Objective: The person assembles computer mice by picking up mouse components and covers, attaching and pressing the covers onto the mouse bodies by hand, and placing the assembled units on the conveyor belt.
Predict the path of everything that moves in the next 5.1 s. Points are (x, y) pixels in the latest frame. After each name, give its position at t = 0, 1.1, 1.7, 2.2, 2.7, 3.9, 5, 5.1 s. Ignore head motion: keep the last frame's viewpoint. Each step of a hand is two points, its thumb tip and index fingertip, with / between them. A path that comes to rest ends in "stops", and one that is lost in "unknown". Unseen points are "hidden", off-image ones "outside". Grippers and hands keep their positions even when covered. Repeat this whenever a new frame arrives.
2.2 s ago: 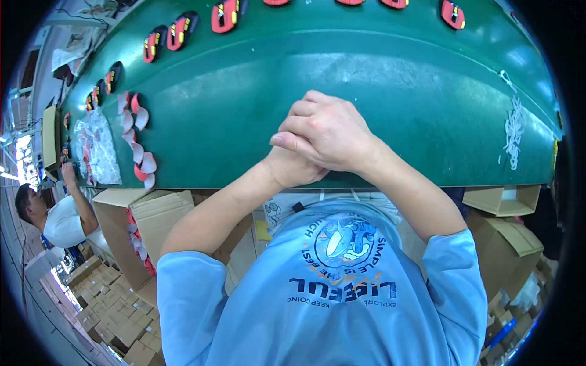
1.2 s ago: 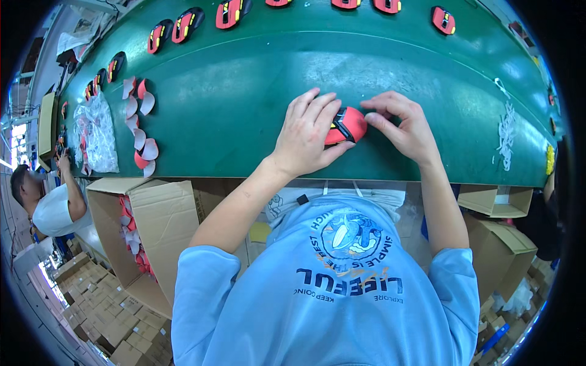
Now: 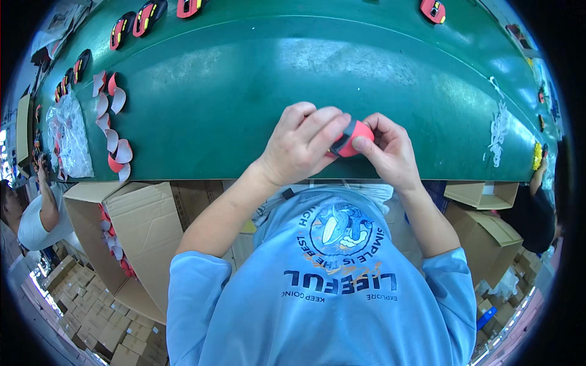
red and black computer mouse: (348, 138) hidden (318, 98) outside outside stops
red and black computer mouse: outside outside outside outside (351, 14) (353, 114) stops
red mouse cover with gray inside: (118, 100) (118, 100) (118, 100) (118, 100) (118, 100) (118, 100) (128, 93) (130, 92)
small translucent plastic insert: hidden hidden hidden hidden (490, 148) (365, 111) hidden hidden
left hand: (333, 144)/(348, 120) (332, 150)/(344, 117) (323, 112)/(325, 83) outside (296, 29)/outside (353, 129)/(359, 90) (135, 98)/(120, 96) (134, 96)/(126, 99)
right hand: (353, 140)/(355, 135) (280, 114)/(273, 88) (377, 98)/(372, 92) (373, 133)/(377, 128) (488, 147)/(488, 148) (372, 117)/(375, 112) (423, 120)/(422, 105) (426, 125)/(425, 111)

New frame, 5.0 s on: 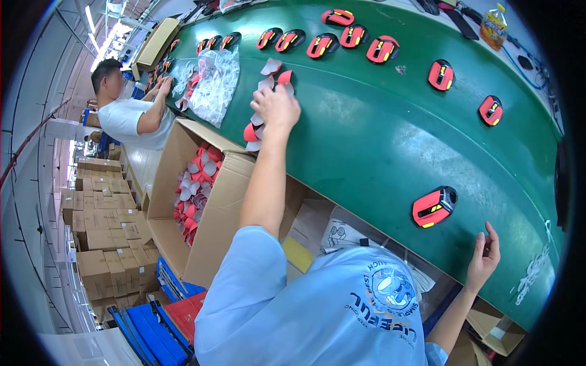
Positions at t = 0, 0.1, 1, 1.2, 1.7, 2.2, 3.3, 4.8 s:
red and black computer mouse: (434, 206) (434, 206) (417, 202) (419, 203) (421, 204) (411, 199) (419, 190) (428, 200)
red mouse cover with gray inside: (288, 90) (290, 90) (436, 206) (436, 203) (435, 203) (430, 204) (439, 201) (441, 202)
left hand: (291, 97)/(279, 87) (291, 95)/(283, 92) (408, 209)/(433, 185) (411, 212)/(434, 185) unknown
right hand: (481, 235)/(486, 223) (482, 239)/(485, 228) (434, 219)/(443, 194) (425, 219)/(439, 193) (425, 221)/(439, 192) (412, 218)/(426, 192) (414, 207)/(432, 178) (428, 218)/(440, 193)

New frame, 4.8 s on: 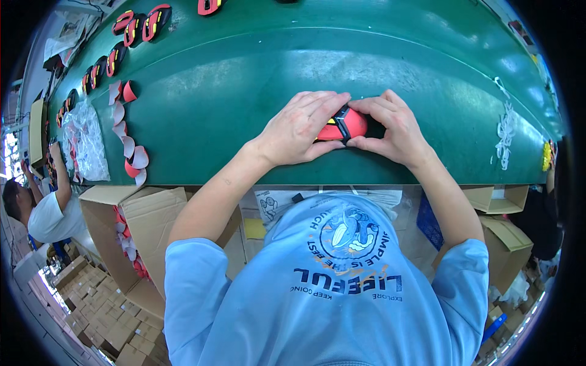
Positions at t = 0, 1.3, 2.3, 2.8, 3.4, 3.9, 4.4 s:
red and black computer mouse: (339, 124) (323, 118) outside stops
red and black computer mouse: outside outside outside (344, 45) (372, 110) (362, 113) (367, 112)
red mouse cover with gray inside: (355, 123) (359, 121) outside stops
white triangular plastic loop: (500, 85) (500, 85) (500, 85) (500, 85) (500, 85) (490, 80) (488, 69)
small translucent plastic insert: hidden hidden hidden hidden (503, 150) (468, 134) (394, 112)
left hand: (338, 143)/(350, 96) (298, 141)/(313, 121) outside (320, 67)/(297, 13) (337, 123)/(340, 71) (335, 131)/(336, 82) (346, 126)/(356, 77)
right hand: (353, 141)/(353, 105) (267, 114)/(285, 111) (393, 138)/(395, 136) (429, 155)/(431, 155) (500, 144)/(500, 145) (496, 88)/(498, 89) (413, 103)/(410, 95)

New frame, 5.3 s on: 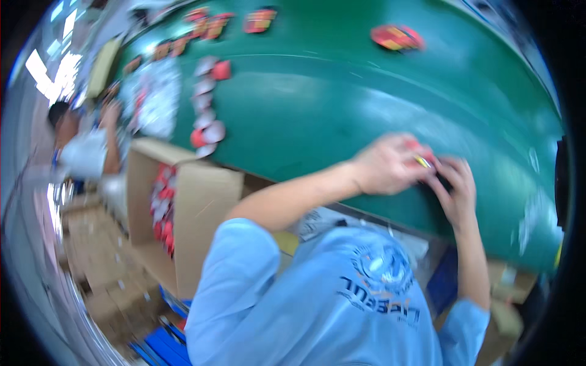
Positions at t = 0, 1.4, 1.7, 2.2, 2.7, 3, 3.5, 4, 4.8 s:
red mouse cover with gray inside: (214, 132) (328, 103) (445, 157) (431, 162) (439, 161) (434, 160) (437, 166) hidden hidden
left hand: (413, 177)/(426, 166) (314, 105)/(323, 102) (406, 178)/(409, 136) (404, 171)/(416, 141) unknown
right hand: (429, 177)/(434, 161) (427, 159)/(422, 147) (446, 162)/(447, 138) (420, 175)/(430, 149) (428, 176)/(436, 145) (424, 178)/(432, 147) (412, 174)/(422, 141) (367, 140)/(377, 124) (368, 154)/(379, 136)

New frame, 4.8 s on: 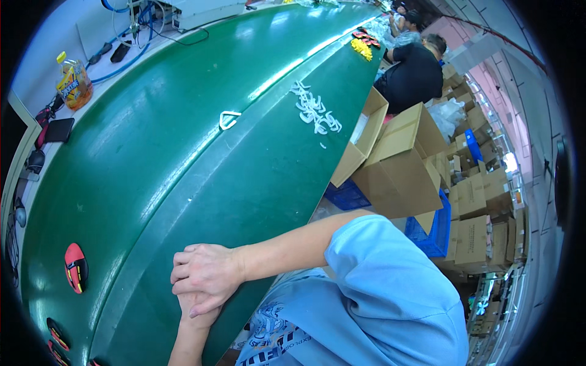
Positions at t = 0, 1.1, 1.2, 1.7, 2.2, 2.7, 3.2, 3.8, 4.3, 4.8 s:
red and black computer mouse: hidden (210, 268) (210, 269) (196, 269) (183, 266) (174, 265) (194, 238) (199, 230) (191, 279) (188, 282)
red mouse cover with gray inside: hidden (220, 258) (221, 259) (202, 252) (186, 240) hidden hidden hidden (201, 254) (202, 259)
left hand: (223, 280)/(217, 256) (217, 274)/(190, 259) (218, 273)/(191, 263) (204, 274)/(172, 257) (150, 274)/(179, 257) (143, 273)/(175, 256) (169, 247)/(189, 243) (179, 244)/(191, 238) (154, 284)/(184, 268) (149, 275)/(178, 277)
right hand: (197, 313)/(183, 290) (228, 273)/(197, 248) (229, 272)/(196, 251) (211, 265)/(186, 243) (176, 259)/(164, 249) (159, 238)/(157, 241) (189, 201)/(177, 203) (197, 198)/(182, 197) (200, 269)/(191, 266) (202, 283)/(189, 274)

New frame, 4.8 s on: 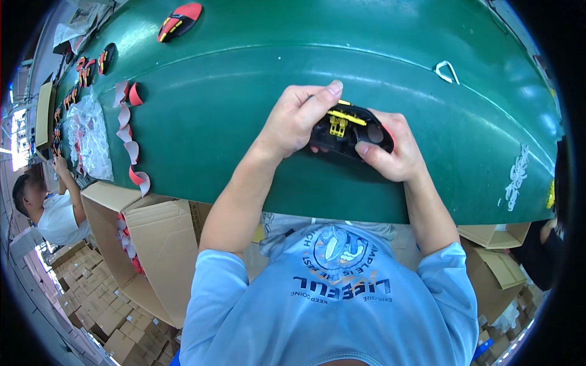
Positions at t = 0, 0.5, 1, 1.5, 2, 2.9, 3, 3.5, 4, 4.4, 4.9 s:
red and black computer mouse: (350, 131) (361, 107) (383, 116) (373, 104) (376, 103) (378, 108) (377, 108) outside outside stops
red mouse cover with gray inside: (390, 135) (404, 86) hidden hidden hidden hidden hidden outside stops
white triangular plastic loop: (447, 72) (447, 72) (447, 72) (447, 72) (447, 72) (447, 72) (447, 72) (447, 72) (408, 55) (375, 8) outside
left hand: (332, 81)/(344, 116) (319, 81)/(358, 104) (365, 86)/(394, 110) (355, 76)/(382, 87) (358, 73)/(374, 85) (358, 73)/(382, 94) (360, 77)/(384, 97) (289, 2)/outside (366, 31)/(353, 10) outside (125, 116)/(133, 107)
right hand: (358, 147)/(355, 128) (400, 93)/(377, 85) (420, 101)/(403, 87) (407, 89)/(391, 76) (408, 90)/(391, 75) (413, 95)/(395, 71) (417, 96)/(402, 65) (340, 109)/(339, 82) (304, 136)/(306, 122) (319, 116)/(320, 97) (353, 107)/(351, 107)

